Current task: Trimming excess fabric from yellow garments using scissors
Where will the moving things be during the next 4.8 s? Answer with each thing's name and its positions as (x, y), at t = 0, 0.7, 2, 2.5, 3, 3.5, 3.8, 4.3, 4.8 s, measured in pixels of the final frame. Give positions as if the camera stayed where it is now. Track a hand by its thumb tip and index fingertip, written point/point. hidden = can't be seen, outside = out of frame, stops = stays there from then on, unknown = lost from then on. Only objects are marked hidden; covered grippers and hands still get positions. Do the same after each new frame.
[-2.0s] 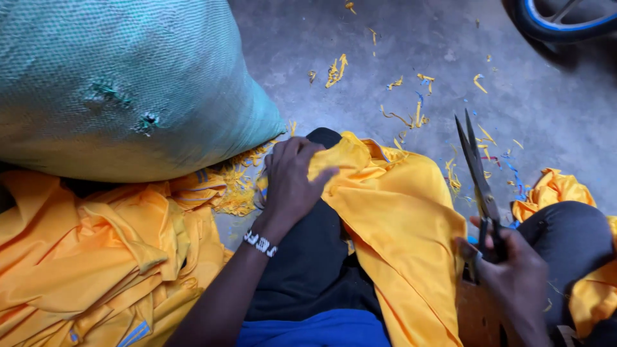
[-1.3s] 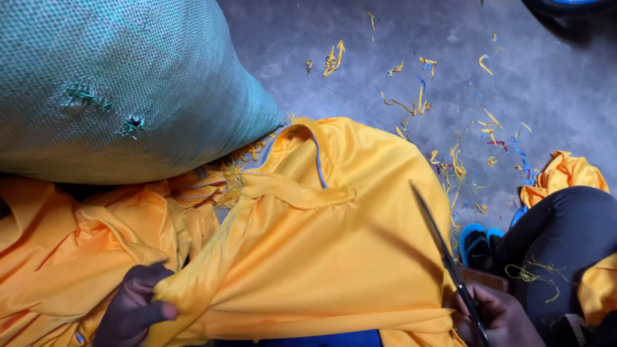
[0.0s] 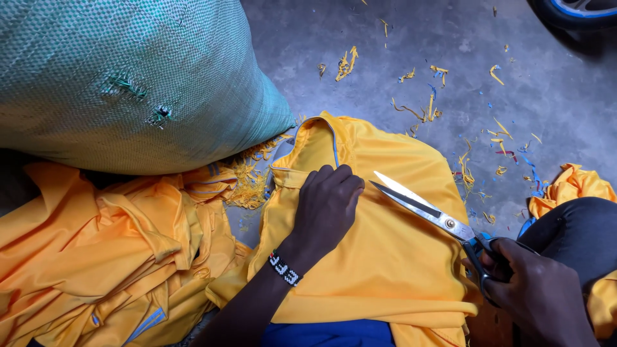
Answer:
large metal scissors: (450, 224) (427, 220) (407, 212) (420, 206) (433, 204) (435, 203) (431, 201) (432, 204) (389, 202)
yellow shirt with blue trim: (371, 236) (368, 238) (361, 234) (352, 232) (361, 233) (359, 236) (360, 231) (361, 235) (357, 238)
left hand: (359, 190)/(359, 190) (354, 190)/(353, 188) (351, 191)/(349, 192) (262, 176)/(235, 152) (310, 195)/(301, 201) (312, 190)/(297, 178) (317, 179)/(299, 159) (294, 164)/(298, 165) (284, 166)/(285, 165)
right hand: (483, 278)/(497, 267) (466, 268)/(482, 263) (449, 260)/(455, 241) (421, 254)/(452, 260) (426, 257)/(457, 268) (428, 256)/(459, 269) (426, 254)/(457, 269) (428, 257)/(461, 271) (409, 246)/(442, 247)

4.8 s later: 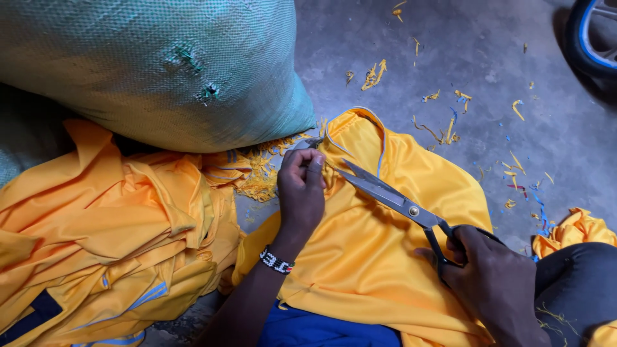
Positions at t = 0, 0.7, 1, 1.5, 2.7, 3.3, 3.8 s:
large metal scissors: (414, 210) (393, 202) (387, 199) (411, 209) (406, 167) (416, 142) (407, 137)
yellow shirt with blue trim: (376, 241) (370, 239) (365, 239) (361, 239) (380, 268) (385, 264) (379, 254)
left hand: (321, 161)/(323, 160) (310, 160)/(314, 164) (313, 162)/(313, 165) (304, 172)/(306, 171) (337, 223)/(337, 223) (372, 234)/(377, 216) (338, 222)/(353, 194)
right hand: (429, 255)/(462, 260) (431, 246)/(437, 233) (422, 242)/(432, 229) (418, 255)/(448, 256) (392, 235)/(414, 225) (394, 211)/(411, 212) (386, 196)/(395, 194)

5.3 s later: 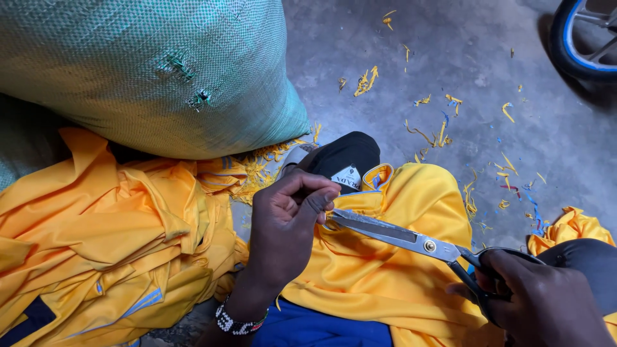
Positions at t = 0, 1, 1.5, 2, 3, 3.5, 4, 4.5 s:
large metal scissors: (429, 247) (461, 253) (477, 256) (455, 249) (390, 137) (453, 155) (449, 169) (441, 167)
yellow shirt with blue trim: (381, 258) (391, 255) (397, 255) (385, 250) (368, 243) stops
left hand: (333, 194)/(335, 192) (341, 196)/(345, 193) (372, 205)/(384, 198) (360, 193)/(363, 194) (340, 215)/(328, 192) (309, 197)/(317, 185) (334, 216)/(327, 222) (348, 192)/(344, 195)

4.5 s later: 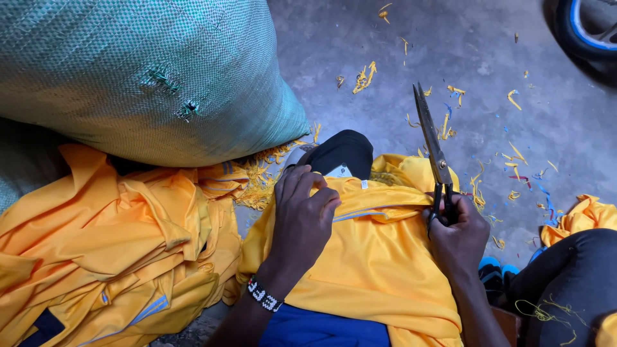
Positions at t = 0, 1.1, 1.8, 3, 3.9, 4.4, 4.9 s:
large metal scissors: (440, 165) (409, 230) (402, 225) (476, 201) (449, 191) (450, 192) (499, 210)
yellow shirt with blue trim: (366, 246) (368, 258) (369, 255) (375, 247) (368, 238) (384, 259) (415, 273)
left hand: (340, 197)/(336, 200) (316, 194)/(310, 180) (305, 184)/(307, 186) (347, 198)/(333, 174) (305, 186)/(296, 146) outside/(440, 337) (473, 345)/(480, 342)
right hand: (427, 214)/(438, 209) (444, 274)/(458, 269) (420, 272)/(449, 266) (460, 220)/(460, 244) (424, 229)/(447, 251) (446, 244)/(450, 243) (468, 253)/(478, 248)

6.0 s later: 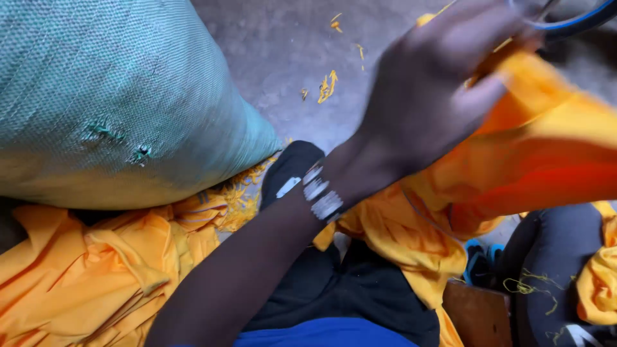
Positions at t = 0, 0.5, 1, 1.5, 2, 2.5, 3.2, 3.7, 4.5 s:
large metal scissors: hidden (405, 175) (388, 179) (400, 243) (386, 239) (346, 222) (419, 209) (429, 203) (382, 198)
yellow shirt with blue trim: (472, 178) (365, 207) (361, 213) (374, 214) (367, 215) (365, 218) (369, 219) (369, 219) (359, 223)
left hand: (491, 83)/(516, 42) (282, 240)/(272, 220) (305, 234)/(308, 227) (288, 223)/(292, 222) (290, 226)/(288, 223) (260, 231)/(246, 210) (369, 288)/(353, 260) (338, 284)/(324, 257) (315, 280)/(316, 274)

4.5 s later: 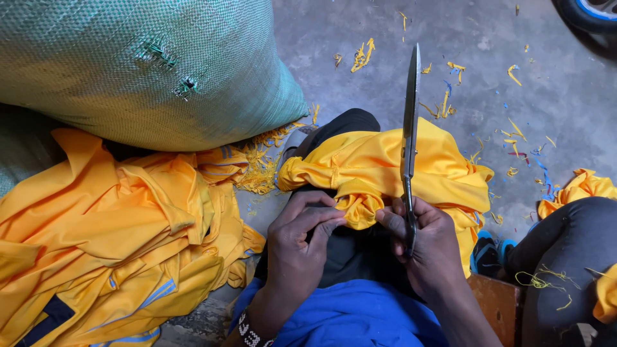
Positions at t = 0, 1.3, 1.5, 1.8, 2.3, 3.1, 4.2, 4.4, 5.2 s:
large metal scissors: (409, 154) (469, 185) (486, 187) (477, 188) (467, 180) (463, 180) (422, 202) (411, 198) (405, 196)
yellow shirt with blue trim: (386, 173) (397, 184) (396, 180) (400, 180) (398, 180) (397, 186) (402, 182) (404, 176) (404, 176)
left hand: (339, 222)/(342, 215) (289, 173)/(291, 172) (287, 197)/(292, 189) (300, 209)/(296, 207) (326, 196)/(312, 211) (290, 180)/(284, 155) (275, 200)/(279, 176) (321, 193)/(316, 174) (306, 183)/(307, 174)
right hand: (383, 217)/(396, 217) (467, 233)/(480, 223) (481, 236)/(489, 227) (474, 238)/(484, 231) (467, 234)/(474, 226) (468, 236)/(472, 223) (445, 240)/(460, 239) (444, 242)/(453, 233) (441, 245)/(448, 231)

